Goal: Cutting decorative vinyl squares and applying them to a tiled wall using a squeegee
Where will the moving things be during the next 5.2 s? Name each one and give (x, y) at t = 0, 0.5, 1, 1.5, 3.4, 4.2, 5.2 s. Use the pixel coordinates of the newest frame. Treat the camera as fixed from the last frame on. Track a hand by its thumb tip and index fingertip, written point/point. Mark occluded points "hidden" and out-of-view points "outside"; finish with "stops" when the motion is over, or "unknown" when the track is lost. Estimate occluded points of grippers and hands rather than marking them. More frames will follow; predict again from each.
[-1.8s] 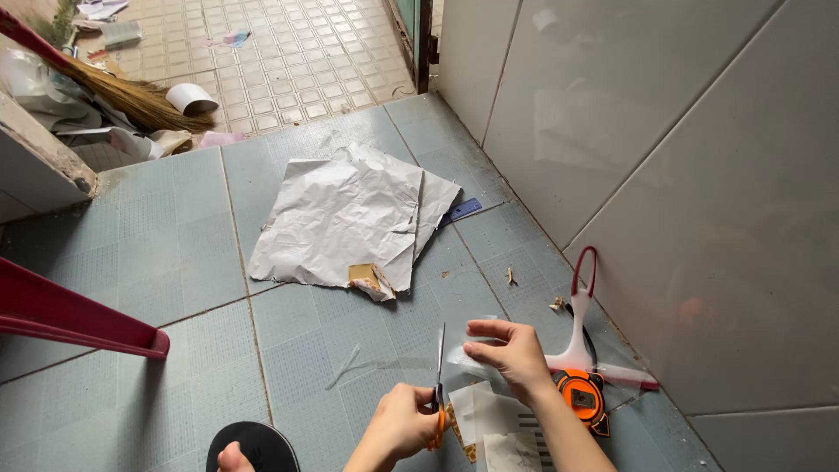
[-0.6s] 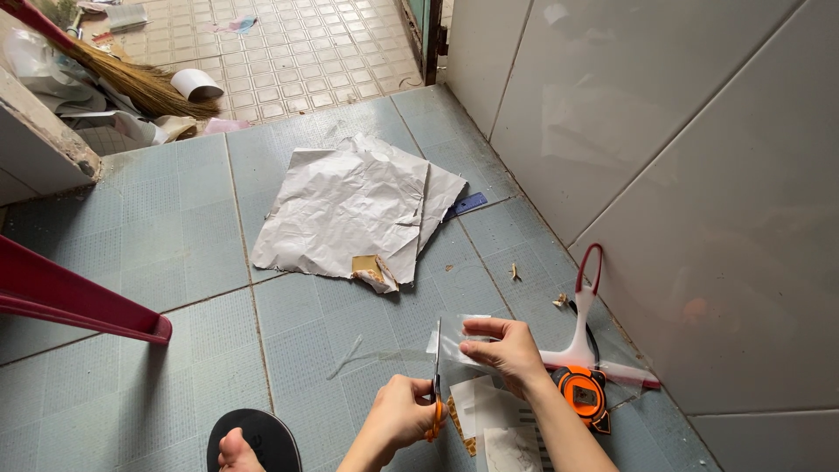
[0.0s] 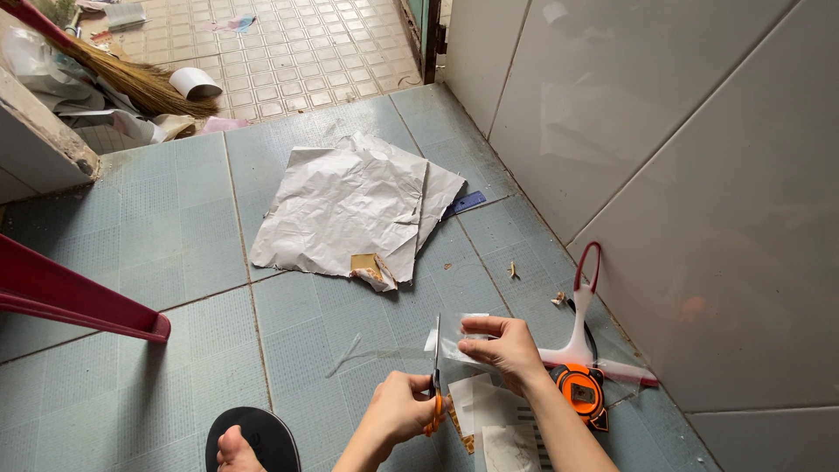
orange-handled scissors: (435, 380) (433, 375) (436, 363) (394, 309) (375, 329) stops
clear vinyl film square: (458, 338) (457, 334) (457, 330) (468, 316) (785, 174) hidden (482, 316)
left hand: (449, 401)/(456, 404) (444, 400)/(451, 402) (446, 386)/(452, 385) (413, 326)/(399, 312) (224, 467)/outside outside (361, 170)/(358, 181)
right hand: (458, 348)/(461, 324) (456, 347)/(459, 323) (458, 342)/(459, 319) (468, 323)/(477, 299) outside/(688, 284) (708, 411)/(767, 221) (473, 316)/(462, 303)

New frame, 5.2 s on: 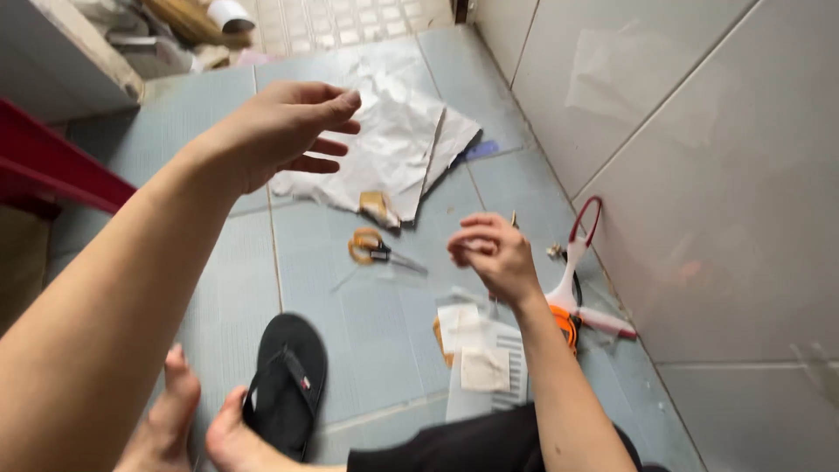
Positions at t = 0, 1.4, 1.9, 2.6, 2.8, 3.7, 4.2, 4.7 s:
orange-handled scissors: (381, 252) (391, 246) (392, 250) (389, 238) (399, 232) (430, 265) stops
clear vinyl film square: (472, 246) (541, 208) (513, 196) (454, 217) (449, 221) (460, 229) (463, 228) (464, 224)
left hand: (358, 90)/(361, 105) (365, 254)/(378, 256) (377, 266)/(377, 257) (397, 256)/(387, 240) (412, 260)/(408, 240) (435, 289)/(438, 273) stops
right hand: (464, 246)/(455, 233) (520, 204)/(551, 194) (505, 207)/(521, 206) (464, 223)/(480, 195) (453, 231)/(481, 194) (463, 221)/(481, 204) stops

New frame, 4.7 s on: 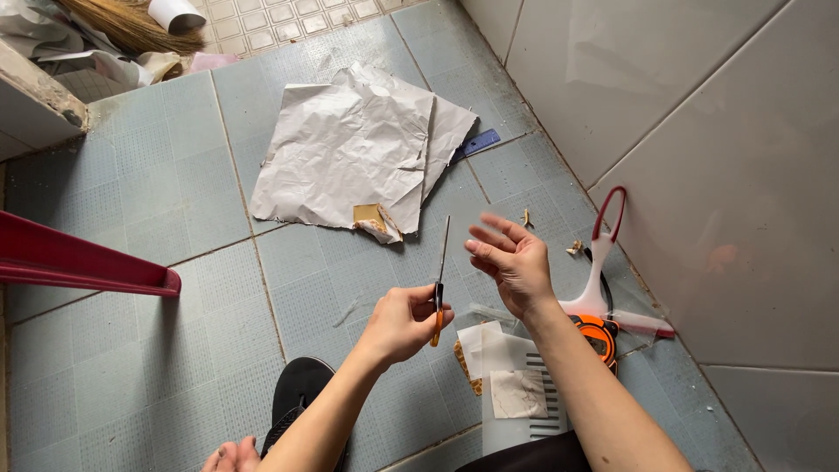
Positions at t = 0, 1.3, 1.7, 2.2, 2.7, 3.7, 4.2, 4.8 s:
orange-handled scissors: (439, 287) (433, 276) (434, 275) (427, 267) (395, 241) (410, 254) (411, 266) (390, 247)
clear vinyl film square: (471, 241) (461, 245) (462, 245) (456, 248) (450, 240) (471, 253) (481, 235) (470, 245)
left hand: (450, 320)/(444, 290) (443, 306)/(440, 282) (444, 304)/(438, 277) (441, 295)/(433, 270) (422, 250)/(411, 245) (434, 281)/(422, 256) (433, 286)/(418, 254) (430, 260)/(407, 243)
right hand: (468, 243)/(484, 219) (457, 250)/(471, 225) (457, 251)/(470, 226) (454, 255)/(466, 233) (459, 253)/(457, 237) (470, 246)/(475, 242) (480, 230)/(483, 233) (494, 265)/(460, 214)

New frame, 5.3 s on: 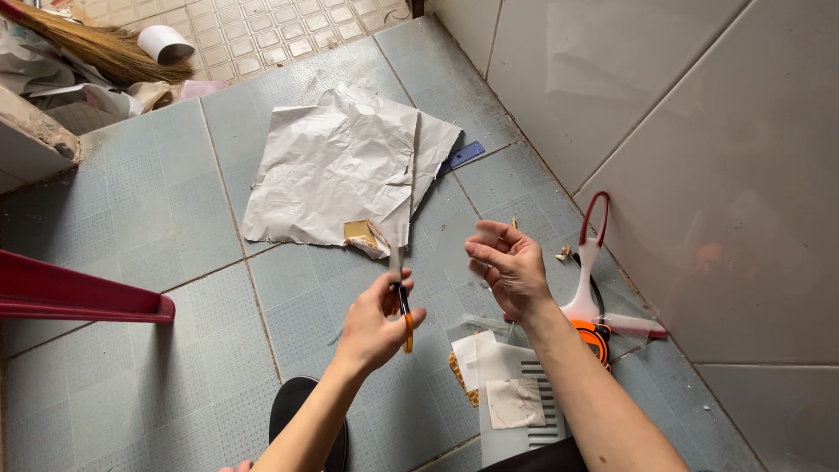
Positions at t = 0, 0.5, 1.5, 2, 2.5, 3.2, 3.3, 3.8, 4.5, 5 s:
orange-handled scissors: (401, 291) (426, 307) (426, 305) (428, 304) (426, 299) (427, 297) (427, 296) (426, 293) (421, 283) (403, 308)
clear vinyl film square: (477, 246) (461, 258) (461, 260) (463, 258) (464, 257) (461, 254) (461, 254) (458, 253) (452, 246) (468, 227)
left hand: (427, 313)/(409, 275) (444, 331)/(430, 310) (441, 330)/(437, 324) (434, 333)/(432, 302) (430, 330)/(432, 299) (432, 326)/(429, 294) (433, 324)/(429, 291) (434, 321)/(430, 287) (441, 307)/(426, 275) (392, 333)/(388, 322)
right hand: (467, 246)/(478, 225) (461, 248)/(472, 232) (462, 247)/(472, 230) (464, 247)/(473, 230) (460, 247)/(470, 230) (458, 249)/(467, 231) (457, 249)/(466, 231) (454, 250)/(463, 232) (452, 249)/(458, 232) (488, 228)/(490, 224)

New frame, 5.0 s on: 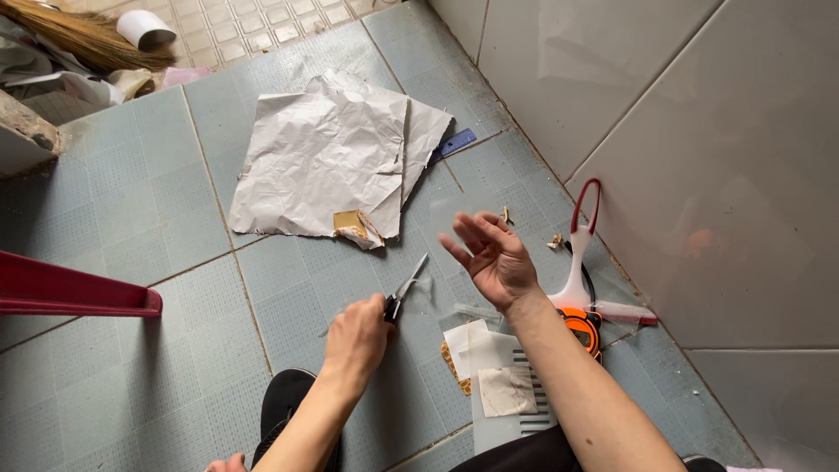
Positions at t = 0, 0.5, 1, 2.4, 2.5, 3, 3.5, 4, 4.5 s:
orange-handled scissors: (395, 302) (402, 322) stops
clear vinyl film square: (459, 220) (502, 253) outside hidden hidden hidden hidden hidden hidden
left hand: (383, 327)/(379, 317) (492, 259)/(484, 240) outside unknown
right hand: (479, 221)/(481, 216) (524, 246)/(527, 248) unknown

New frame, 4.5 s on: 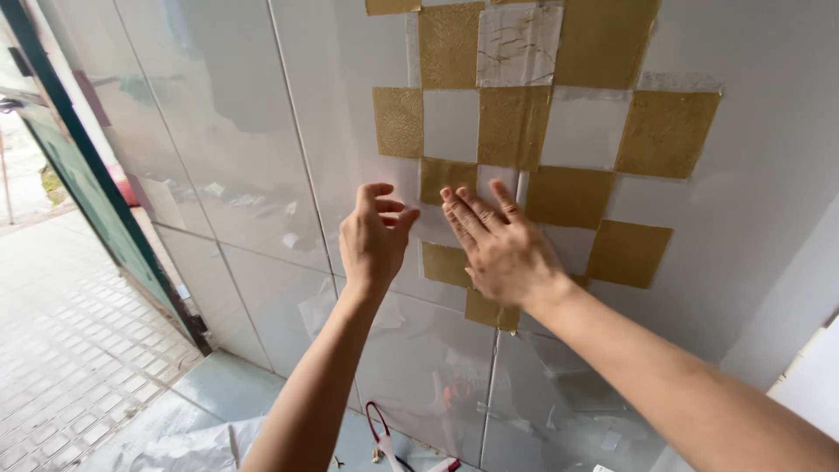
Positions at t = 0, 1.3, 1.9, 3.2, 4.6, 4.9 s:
white slotted plastic squeegee card: outside outside outside outside (442, 322) (493, 240)
left hand: (422, 213)/(392, 192) (447, 284)/(440, 185) (407, 401)/(401, 351) outside (450, 379)/(437, 301) (439, 263)/(468, 238)
right hand: (469, 268)/(447, 211) (456, 280)/(452, 203) (449, 306)/(439, 226) outside (457, 341)/(471, 289) (518, 311)/(548, 242)

